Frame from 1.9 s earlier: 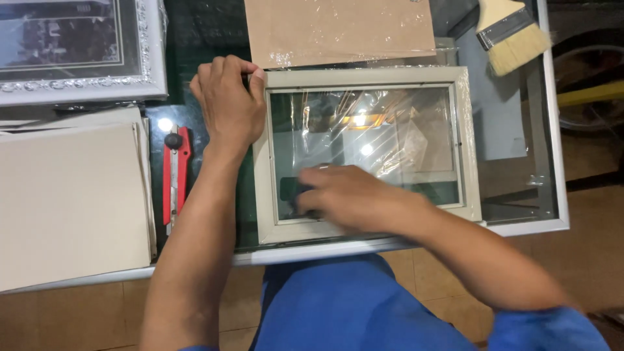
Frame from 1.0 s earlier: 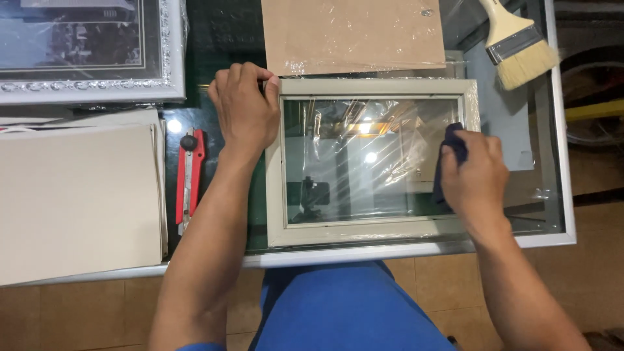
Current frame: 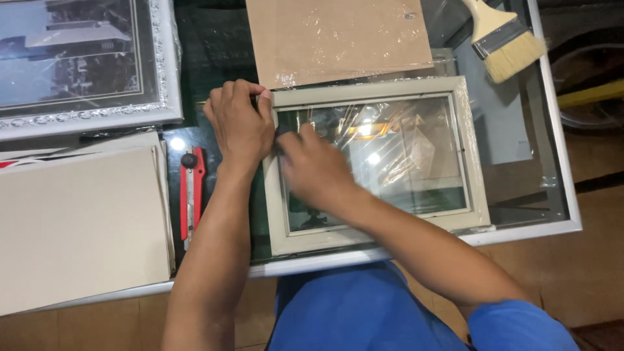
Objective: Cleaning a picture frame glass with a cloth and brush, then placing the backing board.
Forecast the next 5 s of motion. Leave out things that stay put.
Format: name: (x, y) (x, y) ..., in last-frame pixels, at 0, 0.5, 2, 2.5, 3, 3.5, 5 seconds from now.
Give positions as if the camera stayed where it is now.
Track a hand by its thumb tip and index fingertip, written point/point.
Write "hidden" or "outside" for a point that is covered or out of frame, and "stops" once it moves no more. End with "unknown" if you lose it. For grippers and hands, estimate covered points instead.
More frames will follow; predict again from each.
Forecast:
dark blue cloth: (281, 139) (332, 137) hidden (403, 120) (420, 134) (293, 174) (452, 133)
left hand: (270, 96)/(260, 95) (267, 95)/(258, 96) (268, 96)/(259, 96) (269, 95)/(261, 96) (269, 96)/(261, 95) (280, 82)/(271, 73) outside
right hand: (289, 161)/(283, 142) (337, 147)/(333, 140) (302, 157)/(298, 136) (403, 133)/(406, 112) (419, 132)/(418, 112) (313, 198)/(291, 180) (449, 140)/(451, 120)

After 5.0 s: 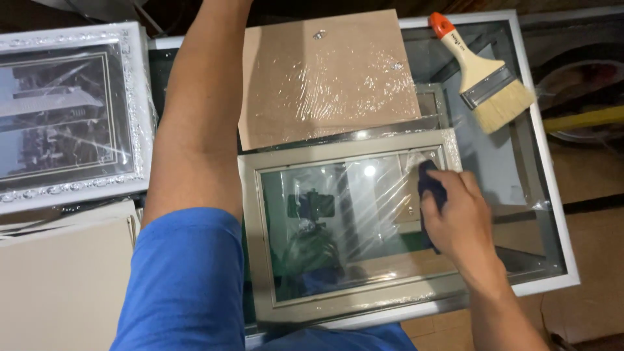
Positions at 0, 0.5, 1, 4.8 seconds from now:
dark blue cloth: (431, 191) (396, 193) (291, 219) (338, 198)
right hand: (428, 198)/(430, 176) (395, 204)/(390, 183) (298, 244)/(288, 221) (345, 222)/(338, 196)

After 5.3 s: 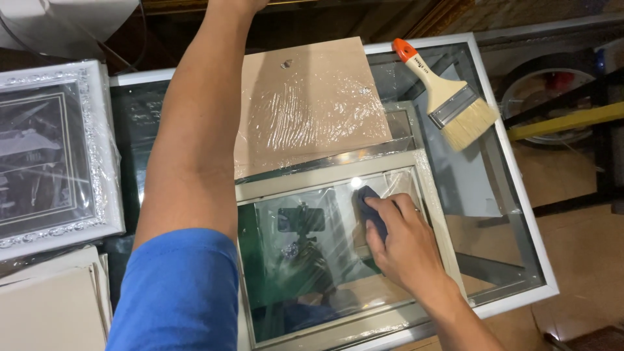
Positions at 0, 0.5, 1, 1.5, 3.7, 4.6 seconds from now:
dark blue cloth: (371, 211) (402, 208) (303, 200) (221, 236) (396, 201) (245, 241)
right hand: (371, 226)/(371, 200) (395, 219)/(396, 193) (316, 224)/(305, 197) (237, 264)/(223, 245) (389, 220)/(390, 196) (267, 256)/(258, 240)

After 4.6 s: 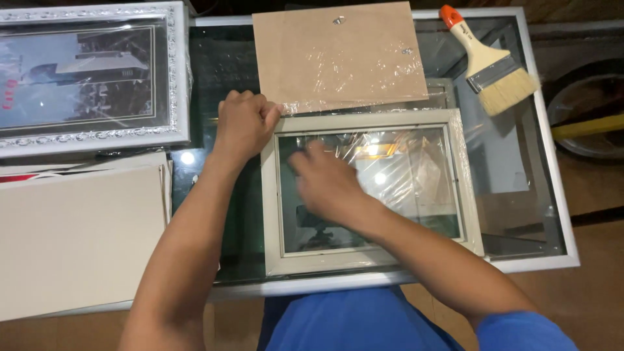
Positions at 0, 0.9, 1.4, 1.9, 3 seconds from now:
dark blue cloth: (295, 160) (400, 148) (403, 146) (381, 150) (301, 137)
right hand: (312, 176)/(306, 162) (398, 164)/(395, 144) (401, 160)/(399, 142) (380, 171)/(376, 154) (312, 162)/(307, 142)

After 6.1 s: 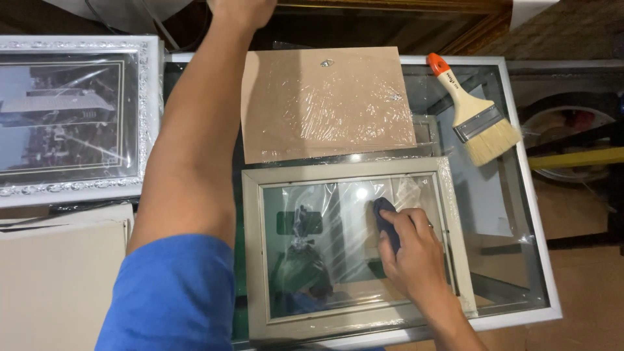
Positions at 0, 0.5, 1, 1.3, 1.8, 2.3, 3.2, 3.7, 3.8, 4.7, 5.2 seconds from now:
dark blue cloth: (386, 220) (321, 214) (316, 203) (347, 197) (278, 217) (258, 203) (293, 277) (271, 219) (283, 208) (403, 207) (267, 267)
right hand: (385, 236)/(385, 212) (328, 237)/(321, 214) (329, 217)/(326, 199) (347, 216)/(341, 192) (295, 235)/(286, 212) (269, 232)/(262, 216) (312, 294)/(296, 289) (274, 242)/(269, 221) (292, 232)/(289, 206) (393, 208)/(401, 188) (280, 288)/(271, 270)

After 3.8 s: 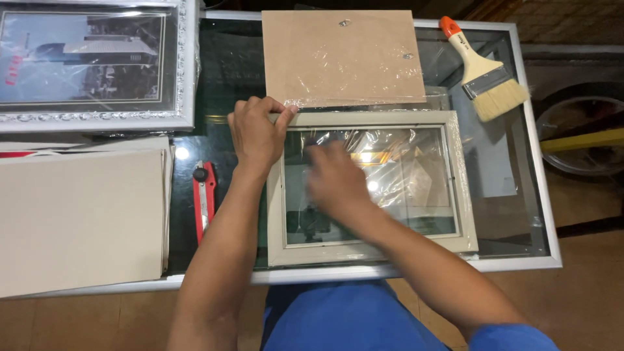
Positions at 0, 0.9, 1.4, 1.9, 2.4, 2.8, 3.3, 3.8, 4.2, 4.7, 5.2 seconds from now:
dark blue cloth: (311, 151) (420, 158) (296, 199) (340, 145) (393, 149) (434, 152) (291, 178) (310, 151) (436, 168) (310, 194) (417, 174)
left hand: (296, 112)/(284, 117) (293, 111)/(287, 117) (293, 106)/(285, 116) (298, 113)/(285, 116) (300, 114)/(286, 116) (299, 114)/(286, 117) (298, 112)/(286, 118) (297, 112)/(286, 117) (297, 111)/(287, 117) (294, 109)/(284, 115) (353, 50)/(343, 3)
right hand: (318, 174)/(316, 150) (411, 158)/(419, 141) (307, 218)/(298, 203) (347, 159)/(345, 144) (306, 168)/(308, 154) (427, 152)/(434, 137) (299, 193)/(296, 182) (318, 158)/(317, 147) (432, 169)/(430, 153) (334, 212)/(318, 196) (414, 184)/(419, 165)

